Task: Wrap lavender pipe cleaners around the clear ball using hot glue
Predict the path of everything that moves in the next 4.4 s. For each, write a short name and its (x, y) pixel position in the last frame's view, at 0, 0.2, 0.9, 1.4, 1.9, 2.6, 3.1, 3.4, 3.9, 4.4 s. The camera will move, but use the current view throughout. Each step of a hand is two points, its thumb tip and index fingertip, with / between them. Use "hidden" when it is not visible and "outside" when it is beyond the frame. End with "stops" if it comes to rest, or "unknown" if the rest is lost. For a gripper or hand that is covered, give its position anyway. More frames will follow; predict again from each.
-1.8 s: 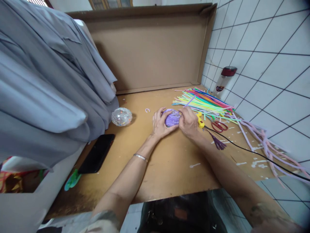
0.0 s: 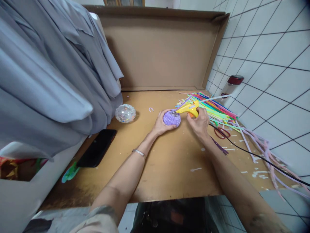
yellow hot glue gun: (190, 108) (190, 108) (191, 108) (191, 108) (190, 108) (191, 108) (191, 108) (194, 108) (192, 120) hidden
right hand: (189, 114)/(193, 110) (189, 114)/(192, 110) (189, 114)/(192, 110) (190, 114)/(193, 109) (190, 114)/(193, 109) (190, 114)/(193, 110) (189, 114)/(193, 111) (193, 114)/(197, 112) (188, 118)/(195, 115) (183, 113)/(182, 115)

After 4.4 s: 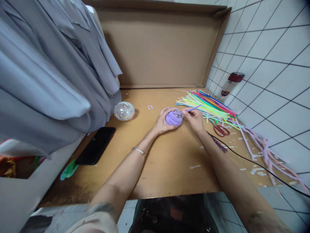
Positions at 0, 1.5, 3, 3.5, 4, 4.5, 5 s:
left hand: (176, 127)/(175, 111) (176, 127)/(174, 111) (169, 110)/(171, 110) stops
right hand: (182, 111)/(182, 112) (178, 117)/(179, 118) (177, 118)/(178, 119) stops

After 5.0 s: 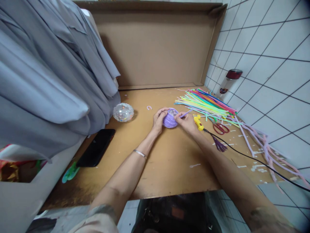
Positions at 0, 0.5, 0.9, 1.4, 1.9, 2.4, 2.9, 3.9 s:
left hand: (167, 112)/(169, 110) (169, 113)/(169, 110) (168, 114)/(169, 110) (174, 117)/(171, 110) (178, 123)/(173, 111) (178, 123)/(172, 110) (179, 126)/(174, 110) (176, 127)/(172, 111)
right hand: (174, 118)/(176, 119) (175, 117)/(176, 119) (175, 117)/(176, 118) (176, 116)/(178, 118) (177, 116)/(178, 117) (175, 115)/(177, 117) (177, 114)/(179, 112) (178, 113)/(179, 114)

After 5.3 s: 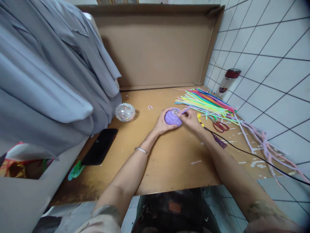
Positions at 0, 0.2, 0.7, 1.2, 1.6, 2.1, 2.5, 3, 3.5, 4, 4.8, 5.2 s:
yellow hot glue gun: (200, 118) (200, 118) (200, 118) (200, 118) (200, 118) (200, 118) (193, 115) (195, 114) (193, 104) stops
right hand: (177, 115)/(179, 116) (178, 118)/(175, 112) (177, 118)/(169, 117) (177, 119)/(172, 113) (177, 118)/(172, 113) (177, 118)/(173, 114) (190, 116)/(197, 113) (193, 117)/(200, 116) (191, 109)/(197, 105) (190, 110)/(195, 106) stops

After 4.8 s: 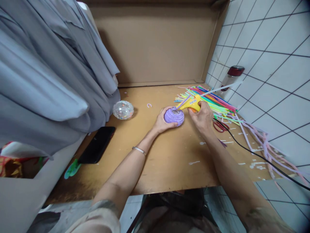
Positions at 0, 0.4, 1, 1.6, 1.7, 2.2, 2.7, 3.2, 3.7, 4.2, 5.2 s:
yellow hot glue gun: (192, 103) (192, 103) (193, 103) (192, 103) (192, 103) (192, 103) (192, 103) (192, 104) (191, 106) (195, 111) (192, 115)
right hand: (190, 109)/(195, 105) (190, 110)/(195, 106) (191, 110)/(195, 106) (191, 110)/(195, 106) (191, 110)/(195, 106) (191, 109)/(195, 106) (191, 110)/(194, 106) (190, 110)/(194, 107) (188, 111)/(193, 110) (194, 114)/(199, 112) (194, 112)/(194, 109)

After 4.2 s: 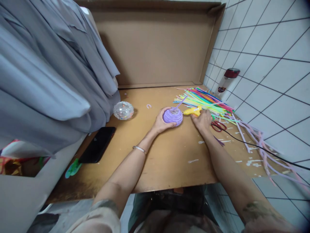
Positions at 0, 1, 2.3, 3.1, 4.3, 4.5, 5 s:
yellow hot glue gun: (193, 111) (191, 115) (202, 119) stops
left hand: (177, 124)/(170, 109) (176, 125)/(169, 109) (178, 127)/(174, 111) (178, 127)/(174, 112) stops
right hand: (192, 114)/(198, 113) (192, 113)/(193, 109) (179, 111)/(181, 114) stops

